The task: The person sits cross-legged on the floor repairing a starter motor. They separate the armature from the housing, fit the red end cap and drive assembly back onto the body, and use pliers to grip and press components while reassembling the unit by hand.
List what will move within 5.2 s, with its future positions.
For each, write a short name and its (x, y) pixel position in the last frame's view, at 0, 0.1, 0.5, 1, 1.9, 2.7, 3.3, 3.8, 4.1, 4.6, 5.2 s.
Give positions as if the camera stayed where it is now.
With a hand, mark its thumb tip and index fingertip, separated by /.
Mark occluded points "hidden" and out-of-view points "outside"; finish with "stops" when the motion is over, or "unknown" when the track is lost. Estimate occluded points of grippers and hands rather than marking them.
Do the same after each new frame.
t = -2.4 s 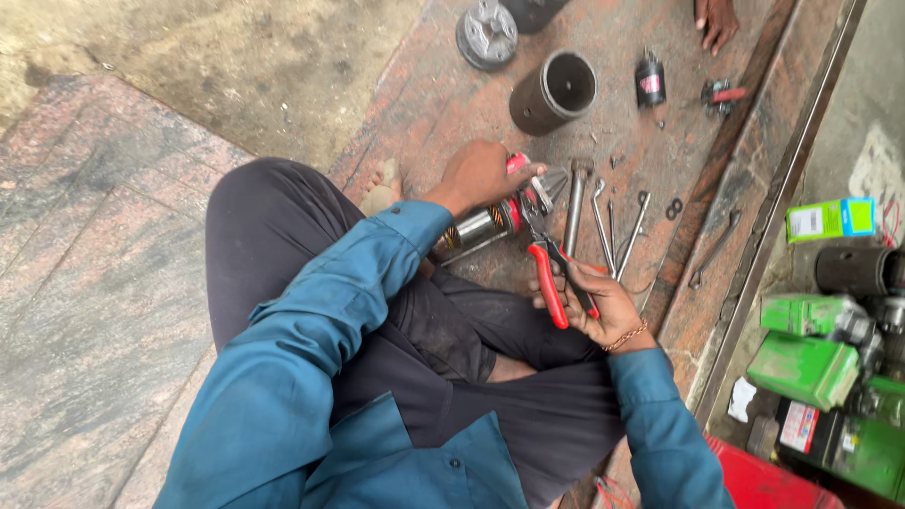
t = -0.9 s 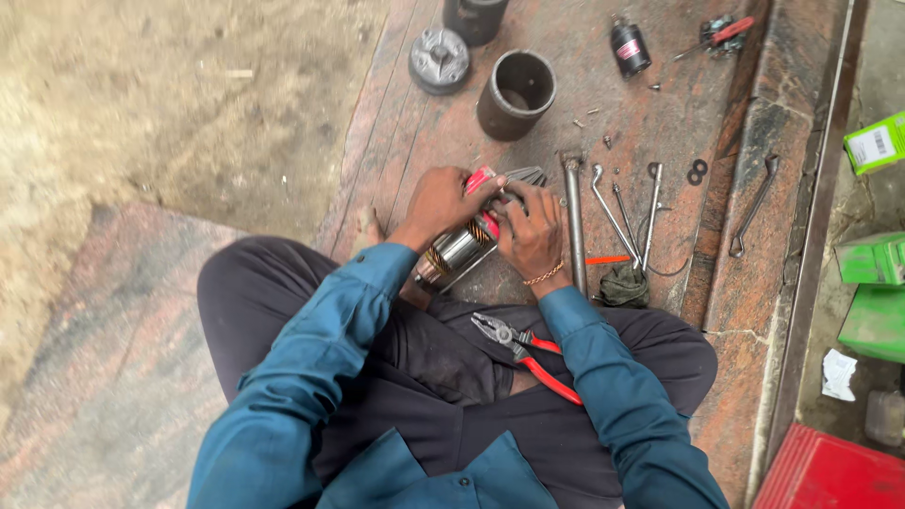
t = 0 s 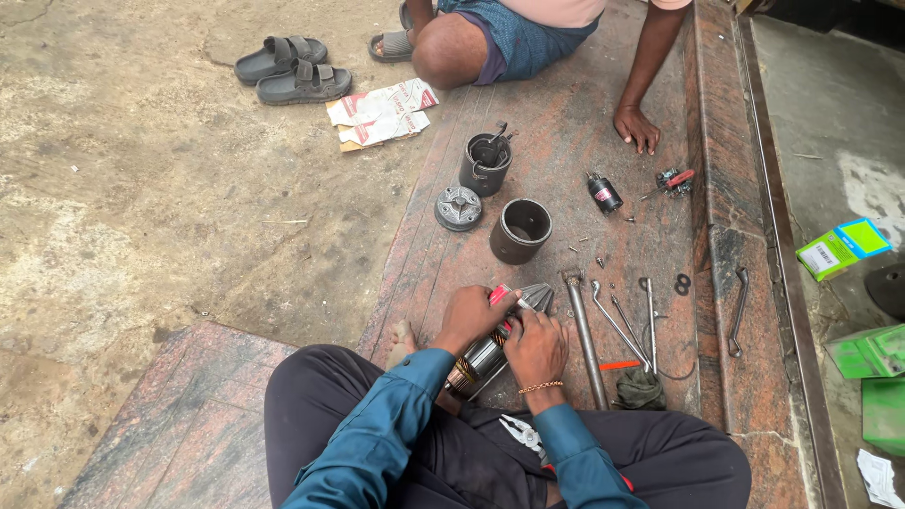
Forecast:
red-handled pliers: (542, 450) (542, 450) (542, 450) (542, 450) (542, 450) (549, 438) (603, 392) (556, 337) (543, 333) (538, 340) (540, 327)
right hand: (514, 322)/(521, 316) (517, 321)/(524, 317) (521, 313)/(530, 314) (520, 321)/(529, 318) (517, 321)/(524, 316) (555, 475)/(577, 427) (582, 444)/(566, 450) (558, 383)/(574, 372) (559, 380)/(580, 372) (574, 349)/(559, 386) (561, 368)/(569, 343)

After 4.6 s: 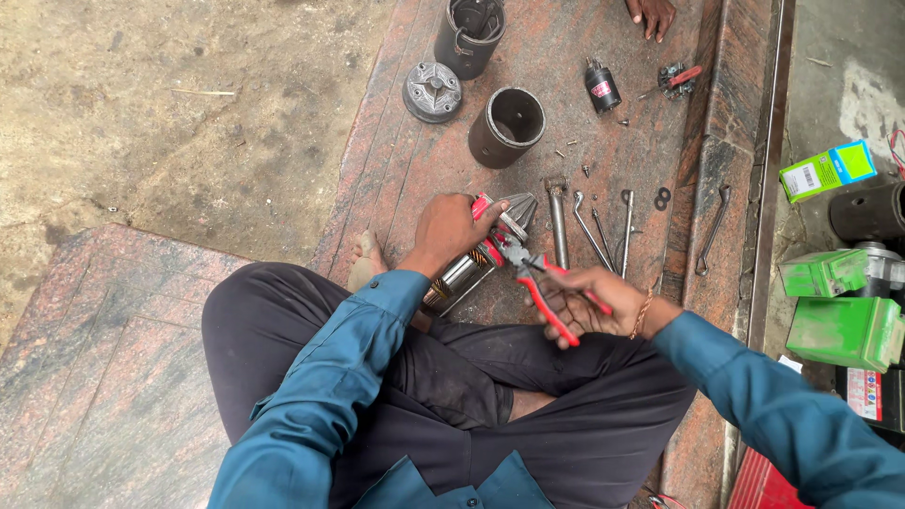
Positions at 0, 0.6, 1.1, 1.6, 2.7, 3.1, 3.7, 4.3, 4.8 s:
left hand: (506, 207)/(470, 221) (504, 205)/(470, 220) (508, 207)/(473, 222) (509, 226)/(467, 222) (509, 215)/(471, 220) (508, 216)/(471, 220) (495, 263)/(506, 201) (495, 253)/(503, 236) (492, 255)/(502, 238)
right hand: (553, 269)/(533, 304) (536, 286)/(546, 260) (542, 291)/(555, 252) (532, 299)/(551, 280) (536, 298)/(554, 246) (539, 300)/(556, 257) (557, 271)/(525, 295) (575, 283)/(550, 270) (543, 320)/(556, 290)

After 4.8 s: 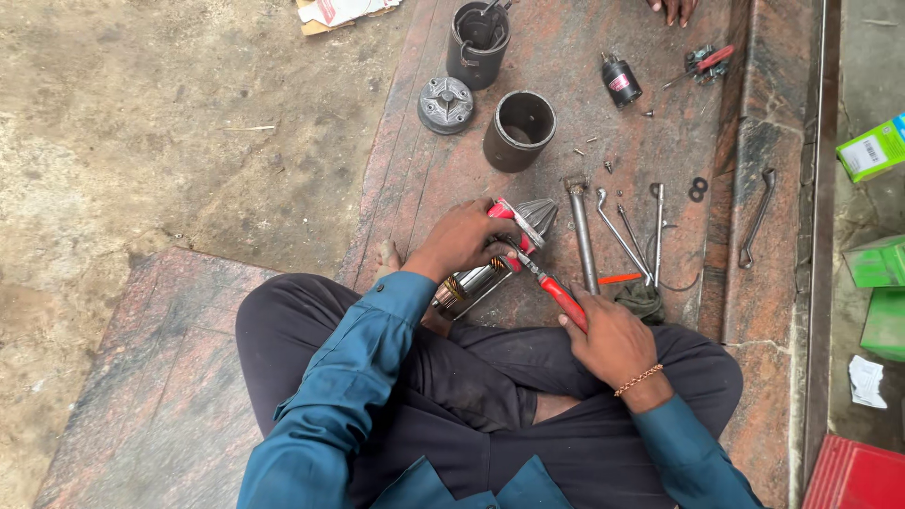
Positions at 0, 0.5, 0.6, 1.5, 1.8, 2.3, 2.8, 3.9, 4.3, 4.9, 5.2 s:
red-handled pliers: (553, 288) (557, 283) (555, 281) (564, 276) (555, 282) (565, 280) (561, 274) (561, 271) (554, 262) (552, 266) (557, 258)
left hand: (510, 258)/(519, 240) (511, 258)/(524, 233) (511, 256)/(522, 232) (506, 258)/(523, 228) (511, 255)/(522, 229) (513, 255)/(522, 226) (512, 254)/(523, 226) (510, 245)/(525, 221) stops
right hand: (567, 321)/(580, 289) (564, 316)/(572, 298) (562, 314)/(570, 294) (609, 277)/(566, 289) (588, 306)/(566, 293) (583, 306)/(584, 285) (574, 302)/(575, 282) (579, 298)/(581, 276) (564, 283)/(562, 263) (554, 280)/(564, 262) (556, 280)/(573, 252)

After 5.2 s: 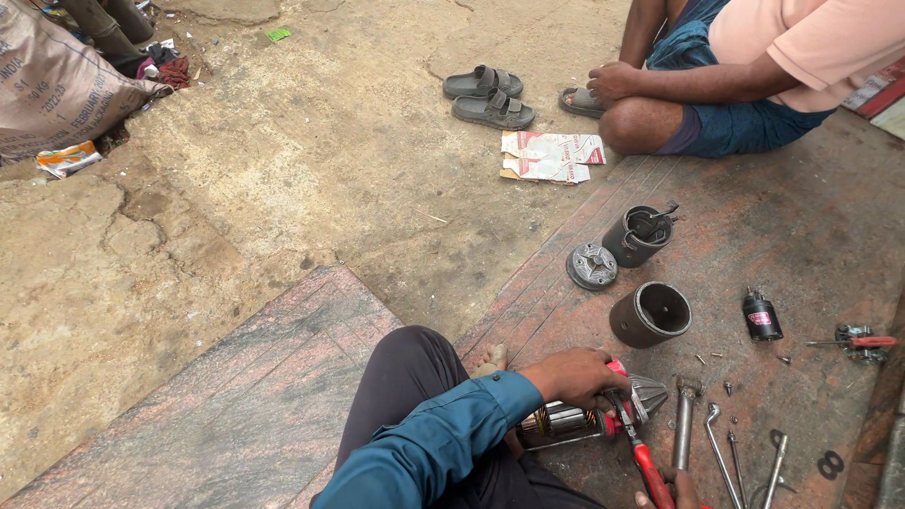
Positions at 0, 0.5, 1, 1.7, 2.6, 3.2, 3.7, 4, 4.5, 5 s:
red-handled pliers: (639, 452) (635, 449) (644, 456) (635, 440) (634, 445) (631, 442) (639, 451) (635, 497) (599, 505) (599, 505)
left hand: (610, 415)/(629, 391) (605, 418)/(631, 391) (605, 418)/(636, 375) (622, 381)/(613, 355) stops
right hand: (630, 476)/(659, 456) (636, 498)/(674, 452) (700, 491)/(643, 475) (643, 496)/(665, 457) (644, 499)/(667, 498) (640, 497)/(669, 484) (669, 488)/(651, 493) outside (615, 399)/(629, 385) (610, 402)/(623, 393)

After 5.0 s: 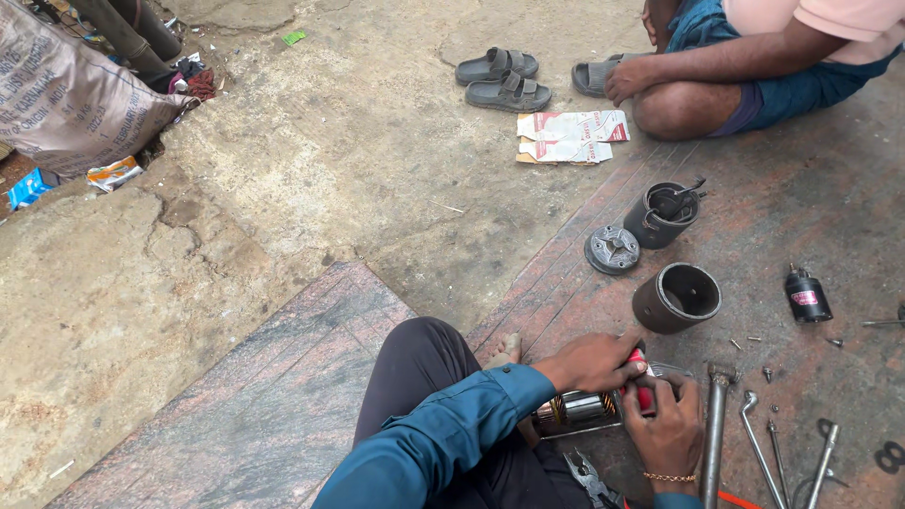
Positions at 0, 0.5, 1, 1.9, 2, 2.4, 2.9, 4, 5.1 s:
starter motor armature with red drive housing: (601, 403) (603, 406) (602, 404) (604, 405) (600, 405) (605, 408) (604, 411) (608, 413) (616, 420)
left hand: (643, 369)/(634, 344) (641, 370)/(634, 346) (639, 364)/(632, 343) (645, 374)/(628, 355) (646, 376)/(628, 355) (655, 384)/(634, 362) (653, 380)/(633, 358) (654, 379)/(634, 359) (659, 384)/(641, 362)
right hand: (633, 390)/(646, 381) (643, 404)/(631, 383) (642, 399)/(634, 381) (633, 399)/(646, 398) (633, 399)/(645, 398) (632, 395)/(642, 408) (646, 395)/(650, 401) (647, 396)/(646, 401) (663, 395)/(654, 406)

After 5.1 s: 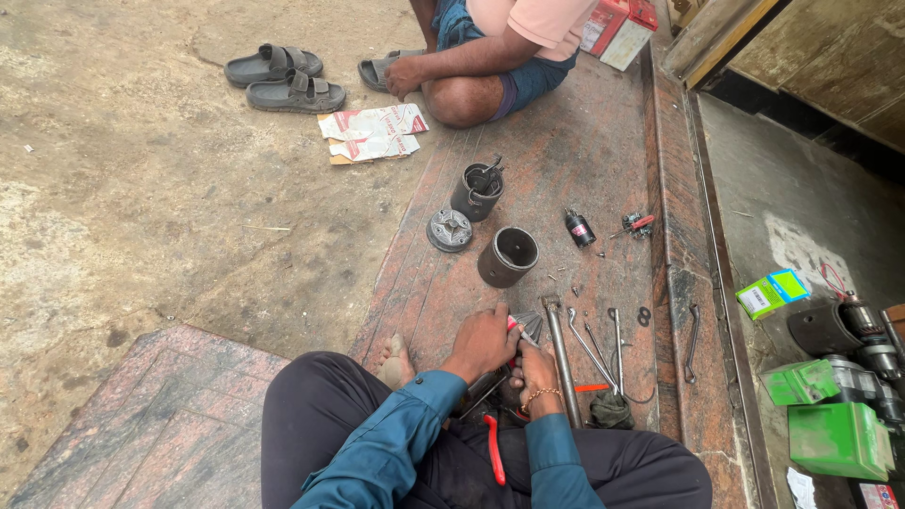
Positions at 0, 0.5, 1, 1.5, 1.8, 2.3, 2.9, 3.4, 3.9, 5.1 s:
red-handled pliers: (495, 424) (495, 424) (508, 422) (540, 413) (588, 422) (591, 391) (552, 356) (544, 353) (546, 367) (539, 358)
left hand: (519, 329)/(500, 317) (520, 330)/(501, 319) (515, 343)/(497, 316) (503, 352)/(491, 314) (499, 347)/(486, 312) (499, 359)/(494, 310) (497, 352)/(497, 315) (503, 360)/(497, 315) (501, 355)/(500, 318) (510, 359)/(501, 315)
right hand: (520, 337)/(517, 348) (518, 341)/(516, 351) (491, 464)/(511, 438) (501, 440)/(504, 426) (595, 471)/(567, 461) (576, 461)/(564, 427) (564, 421)/(573, 397) (557, 420)/(558, 376) (571, 412)/(546, 400) (566, 421)/(557, 372)

